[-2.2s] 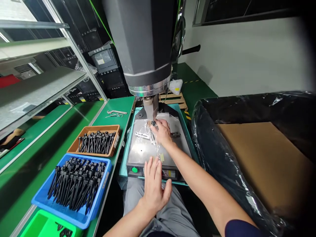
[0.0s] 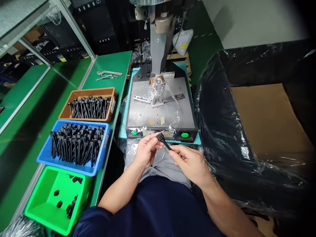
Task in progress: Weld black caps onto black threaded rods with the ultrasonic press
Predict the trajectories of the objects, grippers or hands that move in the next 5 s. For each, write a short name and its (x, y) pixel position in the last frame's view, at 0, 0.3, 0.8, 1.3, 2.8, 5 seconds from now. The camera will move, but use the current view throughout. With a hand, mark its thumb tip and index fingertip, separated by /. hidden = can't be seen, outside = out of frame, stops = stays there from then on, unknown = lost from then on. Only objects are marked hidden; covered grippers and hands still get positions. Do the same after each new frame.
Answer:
black threaded rod: (166, 144) (166, 146) (168, 146) (170, 147) (148, 169) hidden
left hand: (158, 138)/(160, 133) (158, 139)/(161, 134) (160, 139)/(162, 135) (160, 140)/(163, 135) (145, 161)/(148, 160) (71, 203)/(69, 206)
right hand: (171, 151)/(168, 150) (170, 151)/(169, 150) (172, 150)/(172, 152) (172, 151)/(172, 151) (149, 163)/(149, 170) unknown

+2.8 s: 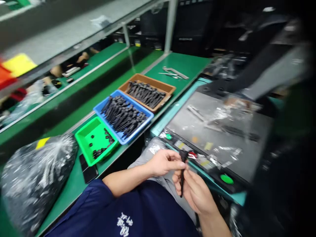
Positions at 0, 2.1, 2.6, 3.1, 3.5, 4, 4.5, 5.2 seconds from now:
black threaded rod: hidden hidden hidden outside (194, 154) (196, 157) (197, 158) (196, 160)
small black cap: hidden (99, 146) (124, 129) (198, 127) (201, 135) (200, 142) (199, 143) (200, 148)
left hand: (186, 164)/(183, 165) (100, 148)/(97, 149) (125, 132)/(124, 132) (201, 132)/(200, 126) (205, 140)/(201, 132) (203, 142)/(202, 141) (204, 143)/(199, 141) (209, 153)/(210, 146)

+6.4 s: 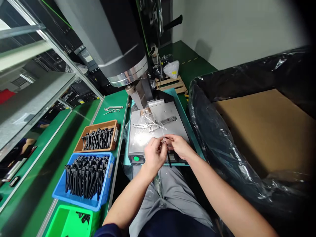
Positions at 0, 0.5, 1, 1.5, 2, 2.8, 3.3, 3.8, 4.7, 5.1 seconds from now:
black threaded rod: (168, 155) (147, 116) (147, 114) (148, 116) (148, 120) stops
small black cap: (171, 126) (147, 113) (147, 112) (148, 112) (146, 113) (146, 113) (146, 113) hidden hidden hidden
clear plastic film: (155, 132) (153, 128) (153, 128) (153, 129) (155, 135) (154, 143) (154, 143) (154, 143) (156, 137) (151, 136)
left hand: (164, 143)/(165, 138) (161, 143)/(163, 135) (159, 144)/(161, 136) (160, 145)/(163, 138) (174, 150)/(167, 141) (133, 163)/(126, 156) (136, 157)/(129, 150) (133, 162)/(125, 154) (169, 164)/(163, 148) (163, 170)/(156, 153)
right hand: (163, 139)/(162, 137) (147, 117)/(147, 113) (142, 114)/(145, 110) (147, 115)/(148, 108) (169, 128)/(170, 125) (186, 163)/(199, 154) (186, 156)/(195, 152) (192, 160)/(199, 153) (195, 156)/(196, 153) (154, 128)/(151, 124)

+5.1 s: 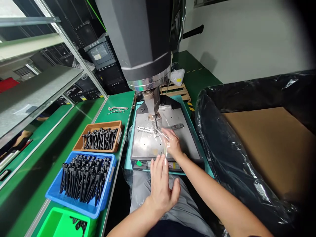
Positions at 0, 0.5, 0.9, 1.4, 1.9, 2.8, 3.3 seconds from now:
black threaded rod: (157, 124) (156, 119) (205, 145) (183, 166) (168, 173) (168, 177) (165, 179)
small black cap: hidden (156, 115) (214, 136) (181, 164) (161, 168) (158, 171) (154, 173)
clear plastic film: (160, 142) (156, 139) (164, 146) (158, 152) stops
left hand: (173, 180)/(167, 161) (170, 176)/(164, 157) (178, 177)/(181, 159) (180, 173)/(177, 155) (160, 172)/(158, 165) (156, 175)/(155, 168) (154, 178)/(152, 168)
right hand: (162, 134)/(159, 129) (154, 116)/(153, 113) (208, 137)/(211, 133) (185, 171)/(183, 156) (174, 177)/(168, 176) (170, 178)/(170, 181) (167, 180)/(167, 181)

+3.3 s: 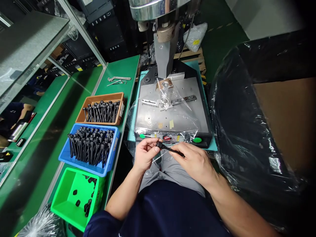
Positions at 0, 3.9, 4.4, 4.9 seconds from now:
small black cap: hidden hidden (81, 188) (114, 163)

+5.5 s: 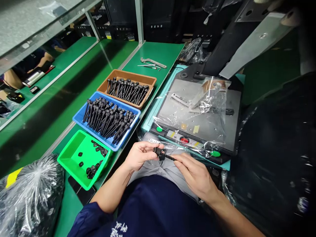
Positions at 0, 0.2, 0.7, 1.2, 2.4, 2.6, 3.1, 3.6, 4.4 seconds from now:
black threaded rod: (167, 156) (167, 157) (170, 159) (218, 158) (218, 92) (215, 89) (214, 86) (207, 95) (207, 95)
small black cap: (157, 151) (158, 151) (168, 150) (230, 162) (223, 89) (218, 84) (217, 81) hidden hidden
clear plastic film: (197, 123) (197, 123) (197, 123) (197, 123) (217, 130) (215, 128) (211, 127) (210, 127) (202, 126)
left hand: (158, 156)/(158, 146) (159, 155)/(160, 146) (170, 154)/(173, 143) (211, 178)/(216, 164) (223, 172)/(247, 158) (221, 172)/(243, 157) (218, 168)/(236, 154) (224, 170)/(242, 160) (213, 162)/(236, 150)
right hand: (176, 163)/(168, 158) (175, 163)/(168, 159) (175, 162)/(169, 163) (238, 164)/(227, 158) (223, 91)/(223, 87) (218, 85)/(219, 82) (217, 83)/(215, 79) (234, 92)/(237, 84) (247, 119)/(232, 118)

